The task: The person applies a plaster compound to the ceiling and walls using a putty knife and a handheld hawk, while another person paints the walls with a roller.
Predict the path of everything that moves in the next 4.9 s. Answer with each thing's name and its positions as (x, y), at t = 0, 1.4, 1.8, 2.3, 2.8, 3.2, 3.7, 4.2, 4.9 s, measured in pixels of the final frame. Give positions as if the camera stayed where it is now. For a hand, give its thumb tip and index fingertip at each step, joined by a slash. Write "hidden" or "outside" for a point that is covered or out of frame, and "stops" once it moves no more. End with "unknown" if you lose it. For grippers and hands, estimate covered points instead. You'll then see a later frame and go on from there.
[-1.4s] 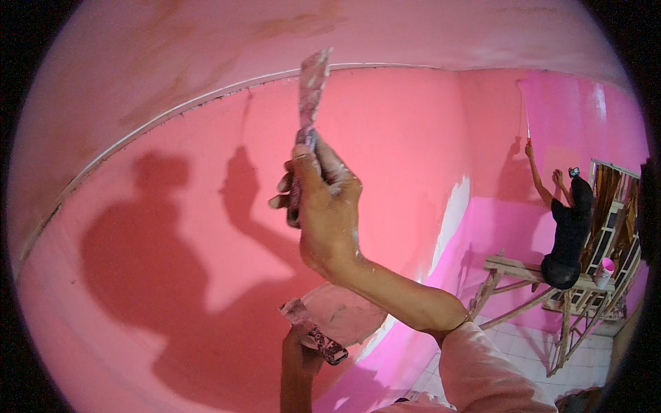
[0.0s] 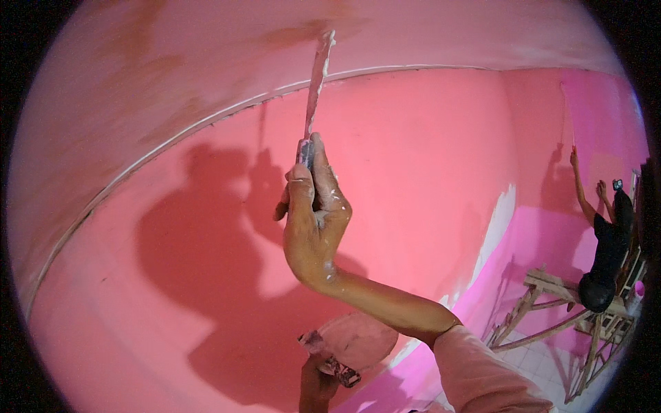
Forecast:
tapered putty knife with dark handle: (308, 136) (250, 175) (358, 329) (396, 336) (397, 349) (390, 344) (377, 348) (382, 340) (375, 328)
round lid used as plaster hawk: (356, 341) (340, 364) (314, 358) (312, 368) (308, 369) (321, 370) (327, 370) (340, 370) (331, 352)
wide scraper with speckled black handle: (329, 360) (317, 387) (305, 385) (307, 396) (308, 397) (316, 402) (318, 397) (323, 396) (314, 377)
left hand: (321, 354)/(331, 347) (309, 383)/(317, 373) (301, 386)/(298, 374) (307, 395)/(295, 382) (317, 398)/(297, 386) (322, 405)/(305, 392) (323, 401)/(309, 384) (329, 403)/(316, 383) (316, 379)/(312, 361)
right hand: (296, 172)/(316, 139) (253, 210)/(266, 173) (378, 324)/(372, 326) (408, 336)/(406, 334) (420, 353)/(411, 340) (410, 345)/(400, 333) (399, 348)/(386, 336) (403, 335)/(390, 329) (392, 338)/(387, 326)

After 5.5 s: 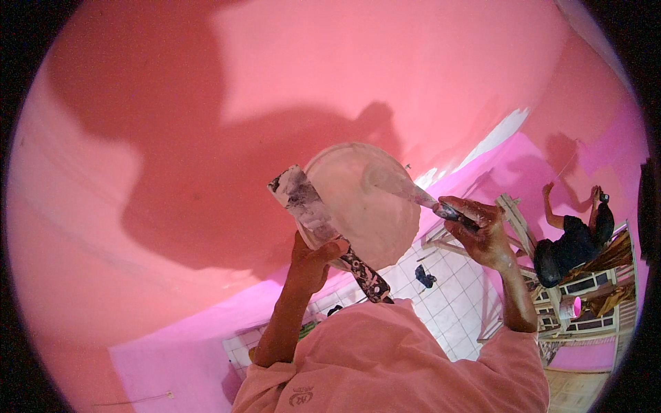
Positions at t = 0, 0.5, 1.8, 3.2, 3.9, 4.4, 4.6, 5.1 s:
tapered putty knife with dark handle: (426, 200) (446, 205) hidden hidden hidden hidden hidden (503, 171)
round lid used as plaster hawk: (357, 205) (372, 210) (539, 123) (474, 158) (465, 147) (446, 158) (443, 150) (394, 157)
wide scraper with speckled black handle: (330, 236) (340, 244) (399, 172) (415, 157) (412, 167) (388, 174) (379, 181) (352, 202)
left hand: (338, 246)/(326, 215) (343, 246)/(333, 212) (389, 134)/(416, 113) (407, 113)/(425, 113) (402, 136)/(420, 128) (384, 150)/(398, 131) (374, 154)/(386, 128) (346, 192)/(344, 162)
right hand: (448, 225)/(443, 200) (473, 233)/(452, 218) unknown

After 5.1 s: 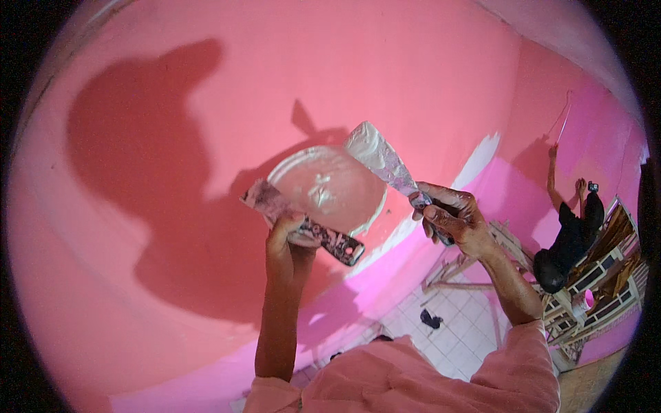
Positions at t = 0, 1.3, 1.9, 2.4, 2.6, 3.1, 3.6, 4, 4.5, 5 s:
tapered putty knife with dark handle: (405, 186) (424, 236) (420, 231) (425, 236) (429, 236) (456, 167) (500, 47) outside outside outside
round lid used as plaster hawk: (325, 193) (335, 201) (345, 216) (371, 242) (375, 238) (408, 166) (443, 87) (402, 38) (407, 58) (411, 75)
wide scraper with speckled black handle: (303, 223) (331, 233) (328, 246) (345, 254) (347, 250) (376, 177) (408, 85) (396, 20) (410, 43) (421, 64)
left hand: (297, 216)/(296, 200) (339, 233)/(313, 217) (337, 251)/(325, 229) (350, 254)/(348, 233) (350, 248)/(349, 229) (370, 167)/(378, 163) (392, 62)/(399, 68) (367, 13)/(404, 18) (380, 29)/(412, 27) (400, 46)/(421, 55)
right hand: (428, 210)/(415, 188) (444, 243)/(434, 240) (437, 234)/(430, 230) (437, 241)/(436, 236) (441, 241)/(438, 236) (467, 203)/(463, 189) (524, 71)/(497, 59) outside outside outside

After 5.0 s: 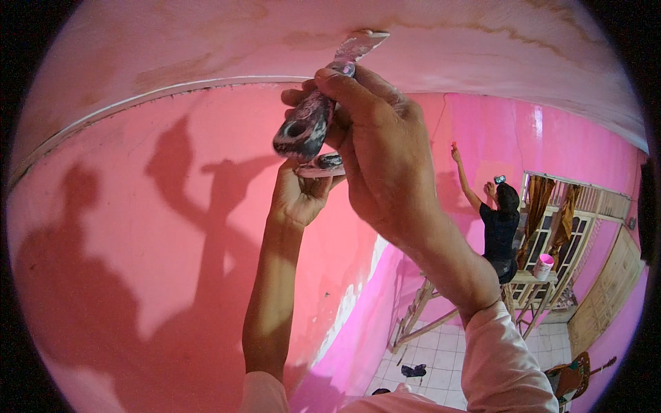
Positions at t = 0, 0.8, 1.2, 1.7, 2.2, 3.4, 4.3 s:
tapered putty knife with dark handle: (337, 76) (318, 96) (328, 109) (291, 62) (316, 84) (263, 101) (276, 88)
round lid used as plaster hawk: (322, 171) (374, 217) (323, 283) (298, 344) (287, 362) (283, 372) (278, 375)
wide scraper with speckled black handle: (327, 161) (296, 253) (286, 285) (269, 369) (261, 387) (258, 396) (256, 401)
left hand: (311, 152)/(326, 154) (301, 212)/(319, 203) (273, 278)/(284, 269) (258, 355)/(268, 350) (248, 382)/(259, 388) (256, 401)/(266, 404) (256, 403)/(263, 404)
right hand: (335, 72)/(317, 81) (315, 97)/(328, 95) (318, 117)/(332, 108) (258, 70)/(304, 61) (298, 100)/(330, 85) (234, 120)/(263, 92) (258, 105)/(284, 83)

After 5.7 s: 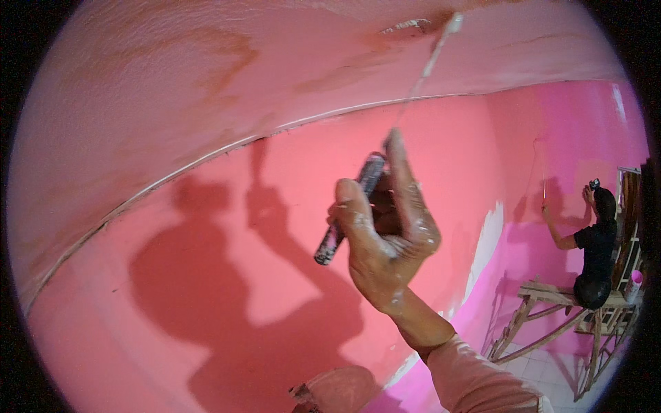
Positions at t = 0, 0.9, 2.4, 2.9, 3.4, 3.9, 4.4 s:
tapered putty knife with dark handle: (386, 145) (339, 102) (392, 149) (366, 166) (386, 165) (422, 160) (370, 151)
round lid used as plaster hawk: (339, 391) (340, 389) (348, 388) (346, 389) (351, 390) (354, 387) (355, 383)
wide scraper with speckled black handle: (305, 398) (306, 397) (313, 393) (312, 394) (316, 395) (320, 391) (321, 387)
left hand: (304, 405)/(310, 409) (304, 401)/(313, 405) (313, 399)/(319, 402) (311, 399)/(316, 404) (316, 399)/(322, 402) (319, 397)/(322, 402) (321, 392)/(325, 397)
right hand: (346, 190)/(393, 132) (314, 132)/(336, 104) (355, 176)/(406, 127) (338, 197)/(368, 157) (367, 201)/(391, 157) (392, 195)/(425, 151) (359, 176)/(375, 146)

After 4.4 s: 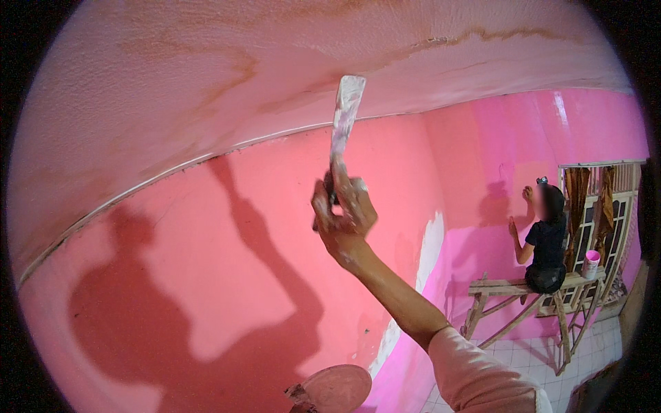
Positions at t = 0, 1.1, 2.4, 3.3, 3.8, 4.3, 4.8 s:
tapered putty knife with dark handle: (336, 160) (365, 108) (310, 169) (361, 360) (390, 358) (413, 351) (424, 348)
round lid used as plaster hawk: (335, 390) (341, 386) (332, 380) (303, 372) (319, 374) (339, 361) (352, 359)
wide scraper with speckled black handle: (302, 400) (307, 394) (302, 389) (301, 397) (320, 398) (342, 385) (353, 383)
left hand: (303, 404)/(308, 408) (310, 400)/(311, 406) (305, 396)/(305, 399) (300, 396)/(292, 384) (320, 399)/(310, 392) (340, 384)/(330, 378) (349, 380)/(342, 376)
right hand: (324, 184)/(342, 155) (346, 138)/(353, 117) (312, 197)/(318, 171) (384, 368)/(368, 359) (413, 361)/(392, 356) (421, 349)/(416, 357) (423, 360)/(429, 360)

